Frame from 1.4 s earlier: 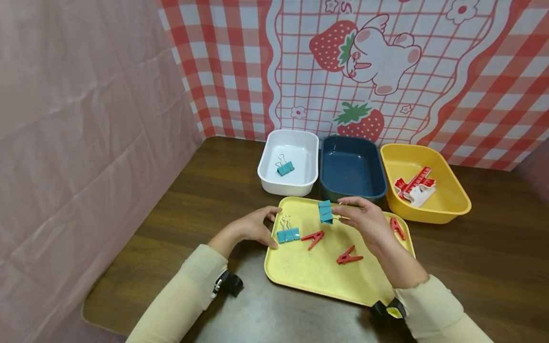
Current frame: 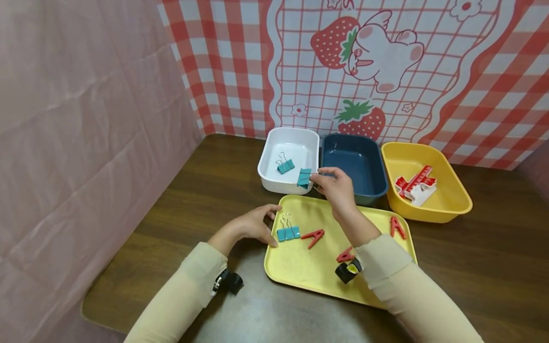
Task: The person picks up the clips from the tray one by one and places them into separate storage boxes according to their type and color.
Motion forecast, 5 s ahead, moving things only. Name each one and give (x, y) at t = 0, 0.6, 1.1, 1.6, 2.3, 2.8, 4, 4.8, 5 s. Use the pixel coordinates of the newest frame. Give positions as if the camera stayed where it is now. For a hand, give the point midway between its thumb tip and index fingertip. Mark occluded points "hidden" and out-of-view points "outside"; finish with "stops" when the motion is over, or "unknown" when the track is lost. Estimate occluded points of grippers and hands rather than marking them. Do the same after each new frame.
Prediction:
teal binder clip: (305, 177) (299, 173) (294, 168) (286, 177) stops
right hand: (319, 173) (312, 168) (307, 163) (309, 162) (312, 167) (312, 178) (301, 202) (290, 219) (290, 218)

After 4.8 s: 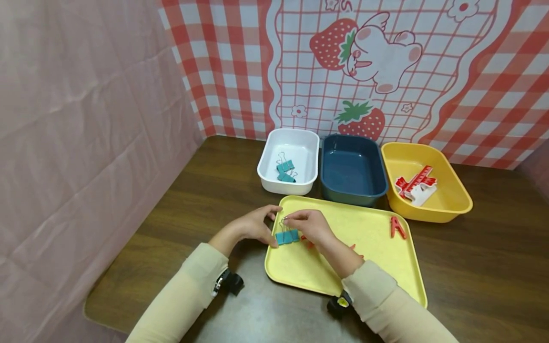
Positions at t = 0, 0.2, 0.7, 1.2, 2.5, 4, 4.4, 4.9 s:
teal binder clip: (287, 236) (285, 233) (285, 228) (287, 221) (297, 186) (288, 176) stops
right hand: (290, 219) (290, 219) (294, 213) (298, 205) (308, 172) (319, 163) (322, 167) (324, 176)

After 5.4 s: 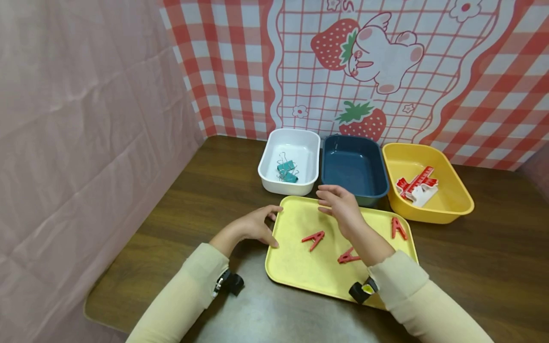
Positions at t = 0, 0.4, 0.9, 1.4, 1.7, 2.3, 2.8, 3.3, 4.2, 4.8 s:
red clothespin: (315, 238) (315, 238) (315, 238) (312, 237) (313, 232) (314, 239) (316, 227) (322, 210) (334, 186) (341, 170)
right hand: (324, 189) (318, 209) (312, 234) (314, 244) (313, 240) (317, 233) (320, 223) (328, 206) (344, 182) (351, 165)

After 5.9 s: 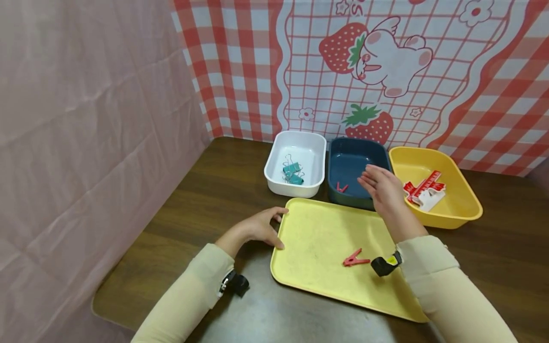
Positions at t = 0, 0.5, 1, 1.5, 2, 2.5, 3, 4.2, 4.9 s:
red clothespin: (354, 260) (354, 260) (354, 260) (354, 260) (354, 260) (354, 260) (353, 261) (355, 243) (359, 225)
right hand: (370, 166) (378, 174) (383, 183) (380, 197) (376, 215) (362, 235) (358, 257) (358, 244) (362, 226)

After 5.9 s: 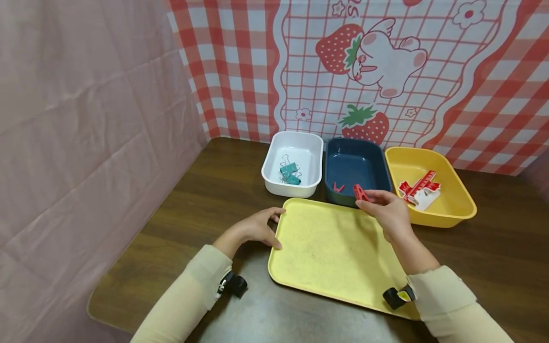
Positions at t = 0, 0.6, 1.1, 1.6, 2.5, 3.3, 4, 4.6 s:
red clothespin: (361, 194) (361, 181) (355, 171) (358, 168) (353, 181) stops
right hand: (365, 196) (366, 183) (359, 173) (362, 169) (372, 166) (376, 179) (384, 195) (391, 207)

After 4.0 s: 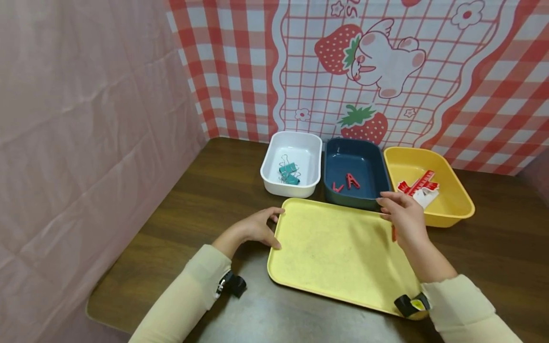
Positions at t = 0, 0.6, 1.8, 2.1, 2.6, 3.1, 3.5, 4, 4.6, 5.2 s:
red clothespin: (394, 233) (394, 233) (380, 225) (381, 220) (381, 216) (381, 207) (379, 199) (378, 185) (373, 175) (354, 189)
right hand: (383, 195) (389, 207) (382, 227) (381, 224) (379, 216) (380, 205) (378, 195) (379, 182) (375, 171) (384, 169)

